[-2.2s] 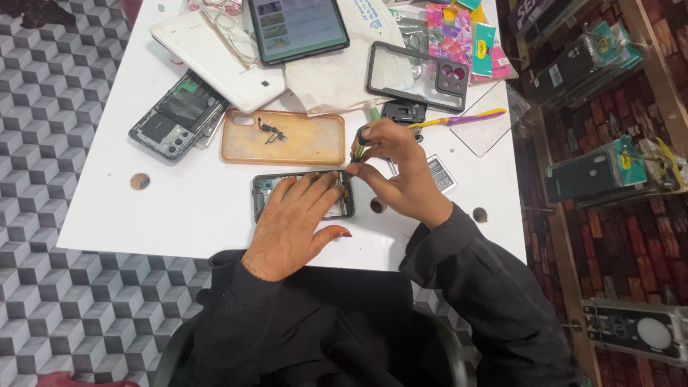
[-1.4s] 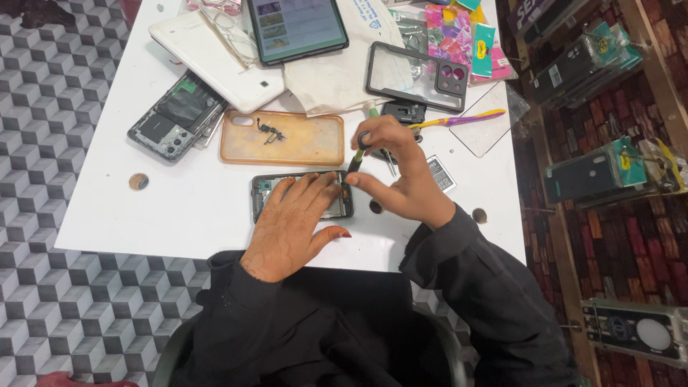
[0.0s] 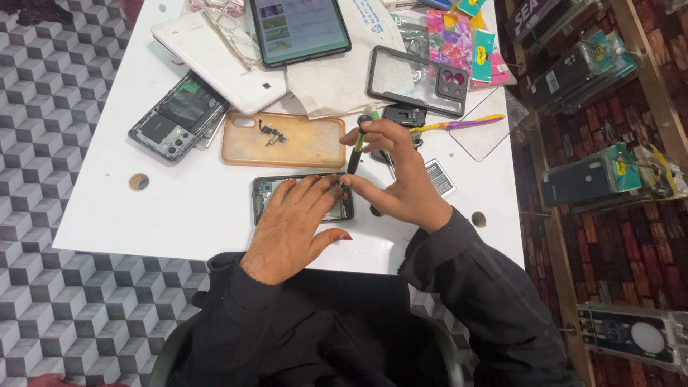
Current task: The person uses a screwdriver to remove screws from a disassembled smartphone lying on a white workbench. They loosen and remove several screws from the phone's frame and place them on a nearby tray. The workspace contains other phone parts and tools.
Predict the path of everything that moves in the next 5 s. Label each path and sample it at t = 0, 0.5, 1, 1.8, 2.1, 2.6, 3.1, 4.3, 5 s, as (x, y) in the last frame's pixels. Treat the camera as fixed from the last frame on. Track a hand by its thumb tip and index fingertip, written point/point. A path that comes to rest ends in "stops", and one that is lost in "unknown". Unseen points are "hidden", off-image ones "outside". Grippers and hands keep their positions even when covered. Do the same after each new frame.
right hand: (348, 180)/(367, 128) (345, 181)/(361, 135) (362, 168)/(369, 129) (363, 167)/(371, 130) (362, 169)/(370, 130) (362, 169)/(370, 130) (361, 166)/(381, 125) (354, 178)/(367, 136) (354, 177)/(367, 139)

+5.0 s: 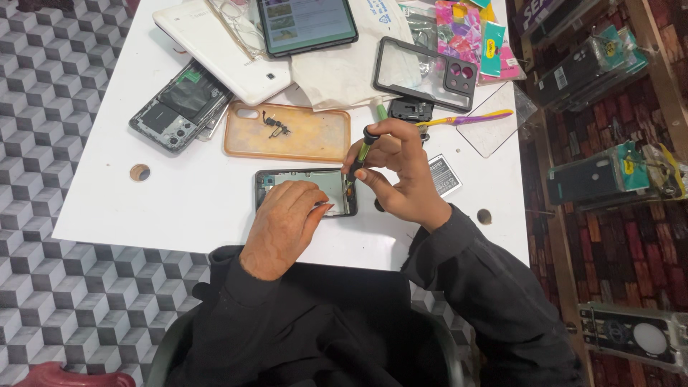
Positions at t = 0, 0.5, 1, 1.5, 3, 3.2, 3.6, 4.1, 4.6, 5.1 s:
green and black screwdriver: (360, 157) (361, 157) (357, 166) (357, 168) (362, 166) (360, 163) (354, 170) (354, 165) stops
right hand: (358, 172)/(372, 133) (360, 172)/(375, 132) (360, 174)/(365, 145) (357, 183)/(367, 154) (350, 182)/(369, 140) (354, 179)/(367, 140) (352, 185)/(363, 150) (359, 175)/(362, 145) (363, 173)/(368, 139) (362, 173)/(365, 138)

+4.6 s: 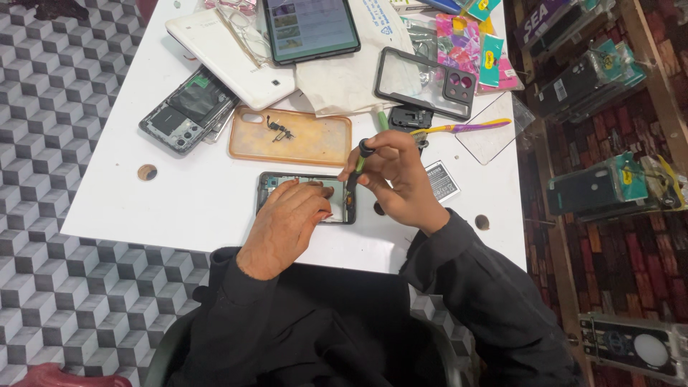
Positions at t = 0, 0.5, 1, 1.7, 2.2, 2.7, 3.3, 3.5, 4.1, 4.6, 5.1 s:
green and black screwdriver: (358, 169) (356, 169) (357, 166) (354, 163) (353, 165) (354, 165) (381, 148) (384, 147) (364, 160) (354, 154) (358, 146)
left hand: (327, 215)/(326, 209) (325, 214)/(326, 208) (300, 151)/(306, 144) (326, 225)/(326, 201) (327, 228)/(331, 208) (326, 224)/(335, 206) (344, 201)/(343, 197) (338, 198)/(341, 202) (323, 202)/(334, 186) (318, 200)/(332, 193) (284, 157)/(294, 128)
right hand: (364, 178)/(369, 146) (362, 178)/(366, 144) (359, 178)/(368, 144) (361, 174)/(360, 137) (358, 178)/(361, 142) (354, 180)/(362, 141) (384, 153)/(405, 130) (388, 151)/(409, 132) (378, 161)/(373, 153) (380, 163)/(360, 154) (379, 152)/(363, 144)

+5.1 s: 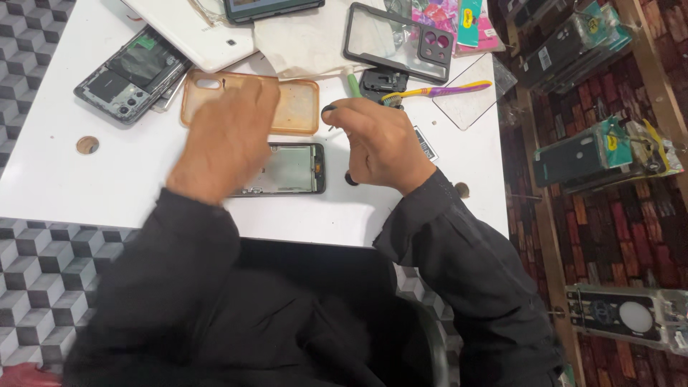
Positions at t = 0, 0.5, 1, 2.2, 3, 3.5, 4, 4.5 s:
green and black screwdriver: (330, 116) (337, 114) (349, 119) (350, 133) (351, 133) (351, 133) (340, 149) (346, 147)
left hand: (254, 133)/(263, 102) (272, 101)/(273, 102) (305, 147)/(293, 119) (312, 194)/(332, 161) (314, 194)/(334, 163) (316, 195)/(333, 161) (322, 190)/(328, 161) (322, 190)/(331, 164)
right hand: (354, 123)/(334, 112) (352, 127)/(340, 109) (352, 126)/(371, 85) (354, 144)/(367, 97) (355, 144)/(368, 98) (355, 145)/(368, 100) (337, 174)/(348, 130) (348, 161)/(352, 121)

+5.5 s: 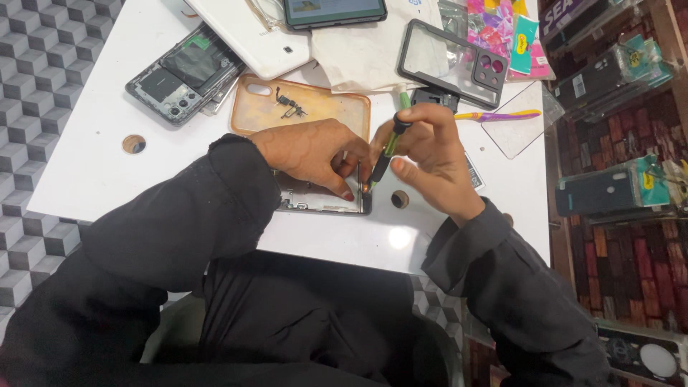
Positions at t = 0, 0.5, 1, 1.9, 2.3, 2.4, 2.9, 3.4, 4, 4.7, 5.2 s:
green and black screwdriver: (387, 152) (386, 153) (384, 155) (382, 159) (386, 158) (387, 157) (389, 155) (391, 154) (384, 162) (380, 165) (380, 166)
left hand: (347, 200)/(360, 180) (358, 208)/(360, 186) (361, 213)/(358, 189) (361, 215)/(349, 191) stops
right hand: (387, 167)/(404, 120) (382, 169)/(405, 117) (388, 166)/(402, 123) (382, 177)/(400, 136) (388, 167)/(407, 133) (388, 166)/(408, 132) (388, 166)/(409, 132) (389, 166)/(411, 132) (381, 180)/(401, 142) (382, 180)/(395, 141) (376, 185)/(393, 148)

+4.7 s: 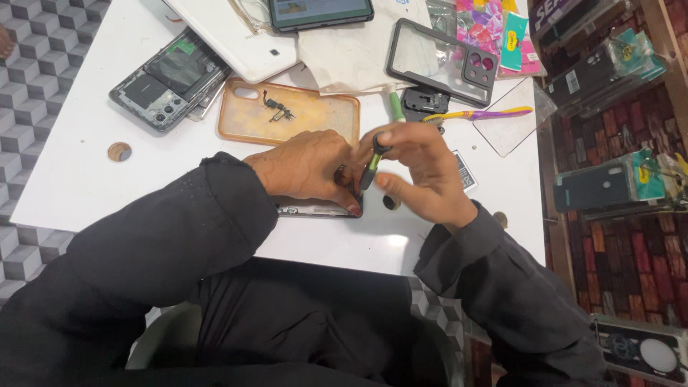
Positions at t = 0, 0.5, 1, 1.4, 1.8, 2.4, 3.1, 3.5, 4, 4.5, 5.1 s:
green and black screwdriver: (372, 166) (372, 167) (369, 164) (371, 162) (378, 157) (382, 155) (372, 163) (375, 159) (386, 148) (391, 144) (389, 142)
opened black smartphone with silver interior: (304, 190) (304, 190) (304, 190) (304, 190) (304, 190) (304, 190) (304, 190) (305, 188) (318, 175) stops
left hand: (355, 217)/(347, 194) (355, 216)/(347, 193) (352, 213)/(341, 191) (353, 213)/(345, 191) (353, 213)/(345, 191) (353, 214)/(346, 192) (344, 202)/(342, 180) (326, 226)/(328, 189) (345, 215)/(338, 182) (336, 199)/(319, 176) (341, 201)/(328, 177)
right hand: (375, 181)/(386, 142) (369, 187)/(384, 148) (368, 181)/(383, 142) (370, 179)/(385, 139) (378, 169)/(394, 138) (381, 166)/(398, 132) (373, 173)/(390, 137) (370, 174)/(388, 138) (381, 161)/(402, 125) (390, 152)/(405, 117) (382, 163)/(404, 114)

